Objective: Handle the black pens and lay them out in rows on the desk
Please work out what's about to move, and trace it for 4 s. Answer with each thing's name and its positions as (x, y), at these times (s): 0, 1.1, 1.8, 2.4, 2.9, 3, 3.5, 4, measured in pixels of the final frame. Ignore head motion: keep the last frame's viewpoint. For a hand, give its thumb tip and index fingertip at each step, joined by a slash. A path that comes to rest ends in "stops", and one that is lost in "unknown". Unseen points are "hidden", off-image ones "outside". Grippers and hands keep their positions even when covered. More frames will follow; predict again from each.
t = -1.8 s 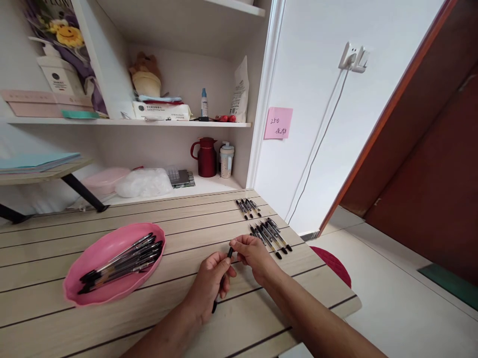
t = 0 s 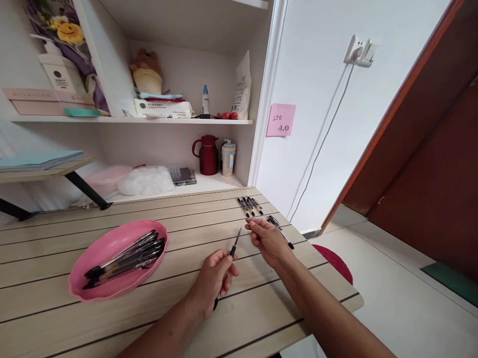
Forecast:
black pen: (226, 272) (223, 274) (223, 275) (242, 272) (255, 242) (255, 242) (258, 242) (260, 242)
left hand: (234, 258)/(237, 260) (233, 256)/(235, 257) (234, 257)/(236, 257) (241, 250)/(239, 255) (250, 232)/(247, 230) stops
right hand: (249, 223)/(248, 222) (263, 261)/(262, 268) (261, 249)/(264, 253) (286, 260)/(289, 269) (284, 266)/(285, 275) stops

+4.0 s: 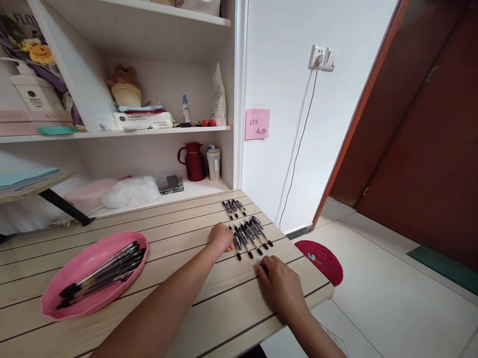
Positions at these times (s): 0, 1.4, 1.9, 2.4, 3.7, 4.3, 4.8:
clear and black pen cap: hidden hidden hidden hidden (212, 222) (218, 207) (217, 208)
right hand: (260, 265)/(262, 273) (261, 265)/(263, 273) (261, 267)/(263, 275) (260, 268)/(263, 276) (213, 221)/(211, 225) (217, 208)/(219, 208) (221, 212)/(221, 208)

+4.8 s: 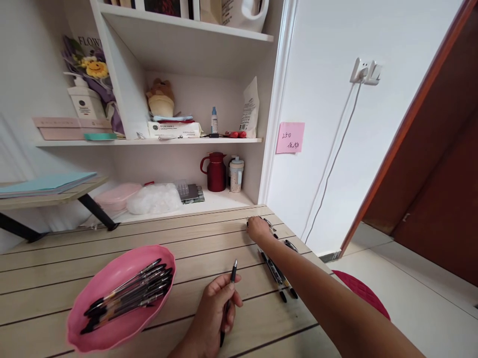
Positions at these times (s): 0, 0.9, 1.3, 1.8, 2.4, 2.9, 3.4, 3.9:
right hand: (251, 230)/(250, 226) (233, 258)/(236, 269) (234, 257)/(234, 266) (230, 259)/(233, 269) (230, 256)/(231, 270) (255, 232)/(253, 233) stops

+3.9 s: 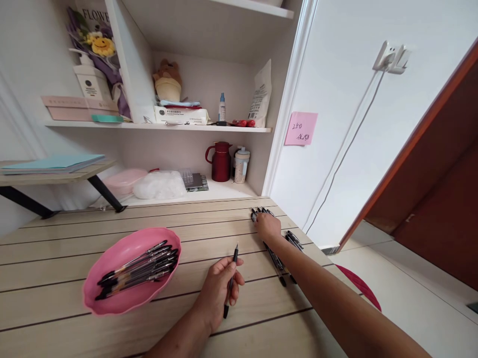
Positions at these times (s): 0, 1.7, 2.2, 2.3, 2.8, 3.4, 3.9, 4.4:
black pen: (231, 282) (251, 220) stops
black pen: hidden hidden hidden hidden hidden hidden (168, 243) (230, 257)
left hand: (239, 263)/(242, 263) (253, 213)/(249, 214) (254, 212)/(250, 213) unknown

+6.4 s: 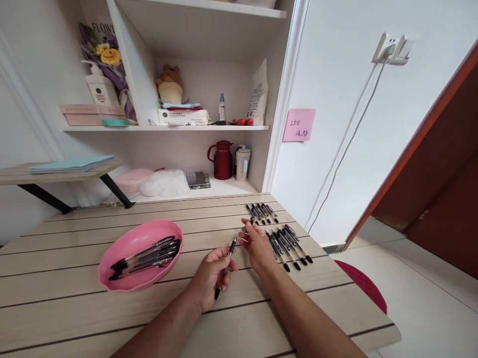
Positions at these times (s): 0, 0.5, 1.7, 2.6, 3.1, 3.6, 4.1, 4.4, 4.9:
clear and black pen cap: (246, 225) (253, 202) hidden (244, 212) (244, 212) (244, 212) (244, 212) (244, 212) hidden
right hand: (246, 223)/(243, 223) (252, 208)/(254, 208) (249, 216)/(252, 215) (229, 227)/(232, 238) (230, 227)/(231, 237) (231, 229)/(228, 236) (232, 229)/(228, 235) (234, 228)/(229, 234) (245, 214)/(247, 216)

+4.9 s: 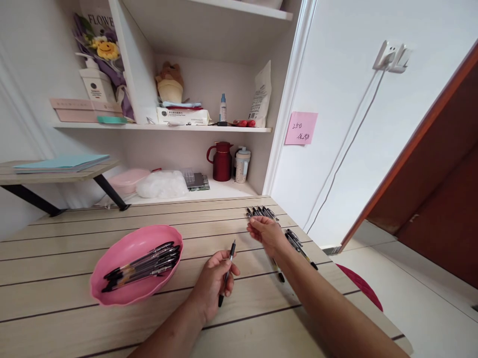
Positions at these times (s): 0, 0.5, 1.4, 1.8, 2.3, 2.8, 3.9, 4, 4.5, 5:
black pen: (227, 273) (226, 273) (227, 270) (239, 240) (247, 219) (250, 218) (248, 222) stops
left hand: (234, 261)/(236, 256) (234, 262)/(236, 256) (233, 257)/(235, 253) (239, 231)/(238, 231) (245, 214)/(241, 215) (247, 214)/(243, 215) (147, 253)/(151, 251) (146, 256)/(148, 259) (143, 256)/(141, 260) (237, 253)/(231, 254)
right hand: (249, 219)/(251, 221) (256, 227)/(256, 227) (260, 246)/(262, 251) (271, 300)/(274, 304) (270, 301)/(271, 299) unknown

